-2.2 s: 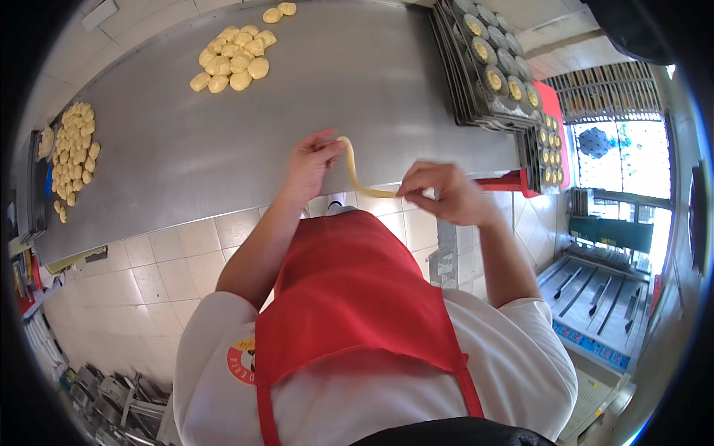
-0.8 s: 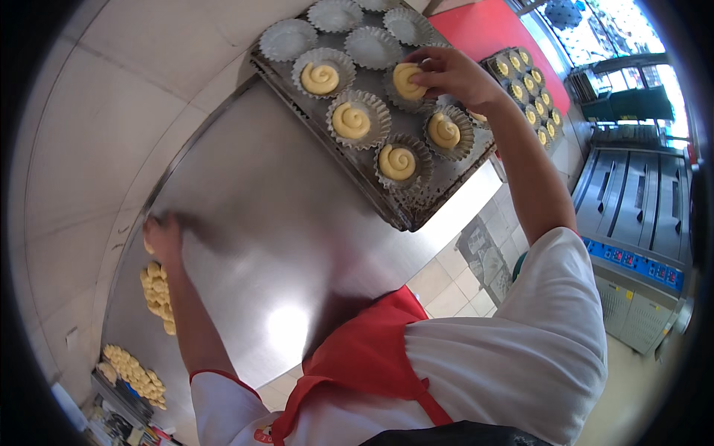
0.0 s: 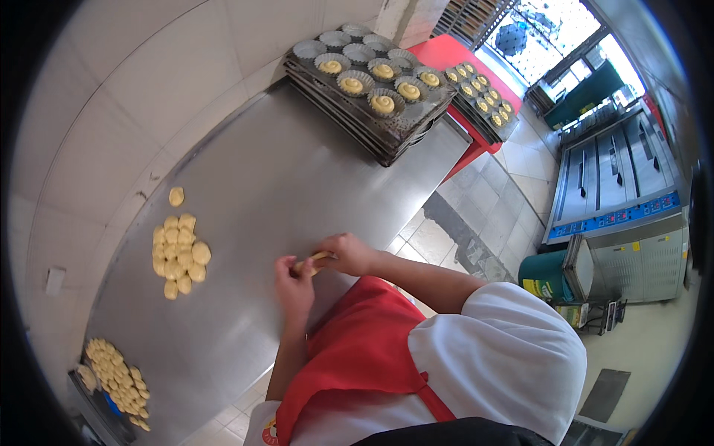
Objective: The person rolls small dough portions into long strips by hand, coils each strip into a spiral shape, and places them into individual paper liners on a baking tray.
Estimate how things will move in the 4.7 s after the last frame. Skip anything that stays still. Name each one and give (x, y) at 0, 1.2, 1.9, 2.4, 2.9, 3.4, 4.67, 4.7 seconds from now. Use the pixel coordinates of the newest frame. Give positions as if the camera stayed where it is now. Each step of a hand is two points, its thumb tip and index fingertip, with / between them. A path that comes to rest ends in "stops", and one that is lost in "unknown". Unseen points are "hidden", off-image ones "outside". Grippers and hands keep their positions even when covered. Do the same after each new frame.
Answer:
yellow dough piece: (316, 261) (309, 216) (314, 236) (339, 273) (349, 272) (369, 261) (403, 63) (403, 63)
yellow dough piece: (176, 196) (176, 196) (176, 196) (176, 196) (176, 196) (176, 196) (225, 171) (247, 168)
left hand: (307, 263)/(292, 259) (307, 235)/(288, 211) (294, 264)/(274, 245) (304, 291)/(300, 283) (340, 288)/(325, 291) (358, 275)/(352, 263) (222, 182)/(215, 179) (238, 180)/(232, 179)
right hand: (324, 264)/(314, 248) (298, 212)/(292, 183) (332, 231)/(323, 203) (389, 275)/(385, 273) (396, 309)/(385, 309) (347, 252)/(343, 245) (359, 123)/(354, 109) (340, 145)/(335, 128)

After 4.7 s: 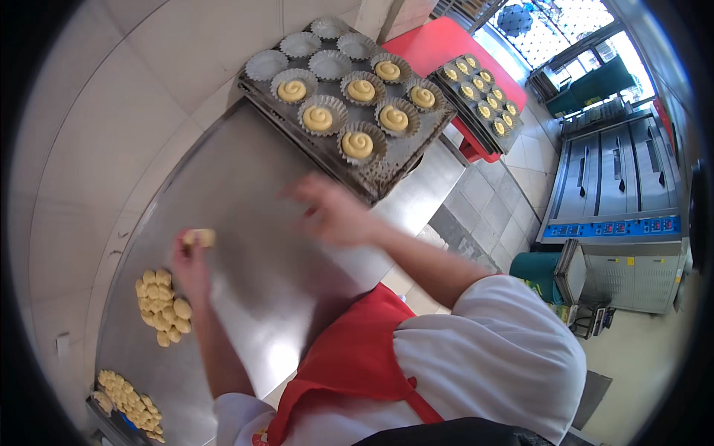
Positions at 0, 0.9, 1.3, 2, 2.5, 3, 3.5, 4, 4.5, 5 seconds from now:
yellow dough piece: (200, 237) (261, 277) (251, 276) (246, 278) (285, 307) (318, 360) (291, 292) (307, 70) stops
yellow dough piece: (160, 285) (160, 285) (160, 285) (160, 285) (160, 285) (160, 285) (160, 285) (160, 285) (204, 309) (267, 335)
left hand: (196, 240)/(191, 236) (292, 337)/(264, 320) (237, 259)/(208, 247) (215, 278)/(189, 268) (263, 344)/(259, 337) (298, 380)/(290, 379) (259, 315)/(268, 297) (185, 309)/(173, 291) (163, 281)/(155, 275) (258, 353)/(237, 345)
right hand: (294, 214)/(285, 190) (246, 279)/(248, 240) (236, 258)/(230, 222) (245, 246)/(242, 207) (332, 299)/(331, 296) (322, 406)/(312, 404) (282, 317)/(279, 295) (323, 52)/(327, 41) (265, 308)/(263, 301) (279, 343)/(255, 325)

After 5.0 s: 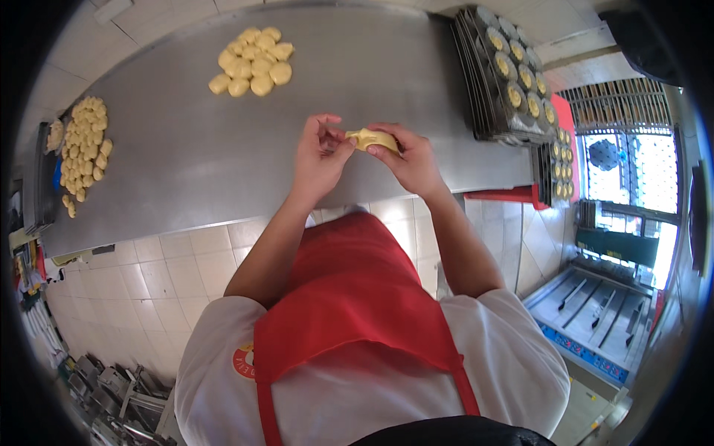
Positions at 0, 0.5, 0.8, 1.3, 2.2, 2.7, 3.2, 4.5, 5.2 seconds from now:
yellow dough piece: (374, 139) (390, 99) (388, 168) (386, 148) (385, 158) (425, 198) (442, 137) (510, 31) (510, 31)
yellow dough piece: (280, 72) (280, 72) (280, 72) (280, 72) (280, 72) (280, 72) (280, 72) (378, 168) (382, 173)
left hand: (355, 143)/(340, 121) (369, 160)/(359, 137) (427, 188)/(421, 155) (377, 167)/(374, 134) (338, 177)/(338, 163) (417, 201)/(416, 188) (462, 125)/(460, 121) (363, 170)/(353, 144) (408, 171)/(404, 139)
right hand: (375, 156)/(377, 122) (377, 75)/(410, 57) (374, 175)/(390, 144) (395, 152)/(401, 121) (438, 183)/(435, 177) (457, 202)/(455, 189) (470, 133)/(462, 125) (383, 173)/(389, 148) (372, 186)/(382, 157)

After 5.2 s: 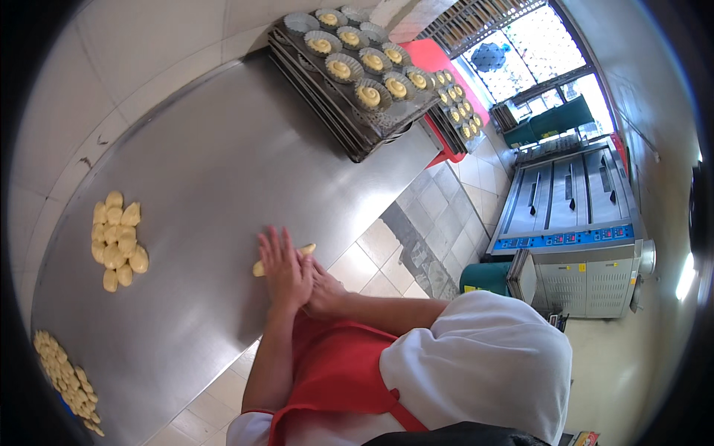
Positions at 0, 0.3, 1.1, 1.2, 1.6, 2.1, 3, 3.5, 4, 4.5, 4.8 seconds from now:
yellow dough piece: (284, 259) (237, 209) (255, 236) (270, 241) (322, 295) (326, 248) (372, 34) stops
yellow dough piece: (138, 261) (138, 261) (138, 261) (138, 261) (138, 261) (138, 261) (134, 272) (211, 241) (266, 278) (275, 268) (233, 218)
left hand: (303, 252)/(279, 225) (233, 197)/(218, 173) (245, 273)/(224, 249) (250, 296)/(240, 277) (279, 282)/(268, 275) (313, 282)/(309, 271) (146, 268)/(127, 278) (196, 255)/(189, 253) (256, 317)/(240, 305) (300, 262)/(277, 235) (219, 207)/(193, 187)
right hand: (283, 286)/(273, 252) (231, 182)/(228, 151) (292, 231)/(278, 204) (315, 226)/(303, 208) (338, 282)/(327, 276) (336, 256)/(326, 246) (392, 29)/(397, 31) (240, 249)/(222, 221) (260, 289)/(248, 250) (257, 282)/(248, 244) (219, 193)/(221, 155)

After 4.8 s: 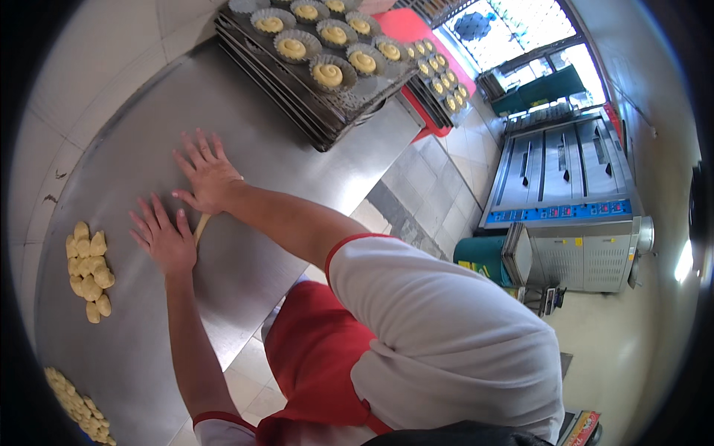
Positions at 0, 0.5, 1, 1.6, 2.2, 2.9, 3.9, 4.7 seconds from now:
yellow dough piece: (201, 227) (200, 235) (243, 261) (283, 347) (259, 87) (256, 5) stops
yellow dough piece: (98, 244) (98, 244) (98, 244) (98, 244) (98, 244) hidden (193, 217) (243, 271)
left hand: (185, 218)/(157, 201) (169, 243)/(144, 230) (217, 315)/(207, 304) (278, 331)/(265, 330) (198, 113)/(197, 103) (112, 246)/(105, 232) (221, 290)/(198, 273) (260, 299)/(229, 279)
right hand: (182, 203)/(181, 161) (204, 199)/(204, 156) (291, 235)/(286, 229) (300, 348)/(287, 344) (277, 68)/(271, 67) (274, 118)/(273, 114) (170, 207)/(179, 159) (265, 278)/(244, 248)

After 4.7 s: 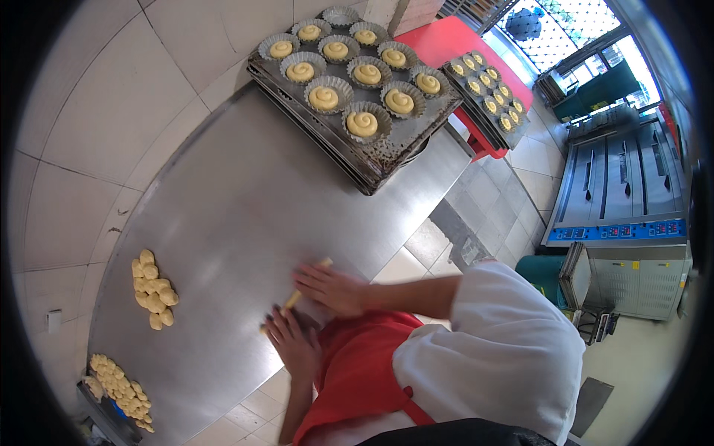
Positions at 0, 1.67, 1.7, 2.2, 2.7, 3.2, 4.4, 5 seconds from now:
yellow dough piece: (367, 74) (367, 74) (367, 74) (367, 74) (367, 74) (367, 74) (500, 93) (509, 83)
yellow dough piece: (394, 57) (394, 57) (394, 57) (394, 57) (394, 57) (394, 57) (508, 87) (515, 78)
yellow dough piece: (336, 50) (336, 50) (336, 50) (336, 50) (336, 50) (336, 50) (486, 72) (525, 66)
yellow dough piece: (309, 32) (309, 32) (309, 32) (309, 32) (309, 32) (309, 32) (476, 53) (518, 51)
yellow dough piece: (365, 37) (365, 37) (365, 37) (365, 37) (365, 37) (365, 37) (497, 69) (534, 63)
yellow dough piece: (280, 49) (280, 49) (280, 49) (280, 49) (280, 49) (280, 49) (459, 59) (509, 54)
yellow dough piece: (293, 298) (306, 394) (306, 388) (315, 44) (337, 14) (337, 14) (489, 49) (527, 48)
baking tray with fluted liners: (351, 84) (351, 84) (351, 84) (351, 84) (351, 84) (349, 85) (483, 96) (487, 84)
left hand: (307, 323)/(280, 305) (305, 361)/(302, 353) (302, 359)/(301, 349) (198, 223)/(184, 211) (212, 246)/(202, 241) (329, 152)/(316, 143) (487, 136)/(479, 128) (501, 80)/(491, 74)
right hand: (312, 306)/(294, 281) (316, 362)/(309, 348) (316, 354)/(310, 339) (338, 41)/(339, 35) (390, 22)/(396, 25) (413, 52)/(405, 65) (521, 89)/(511, 97) (513, 124)/(493, 108)

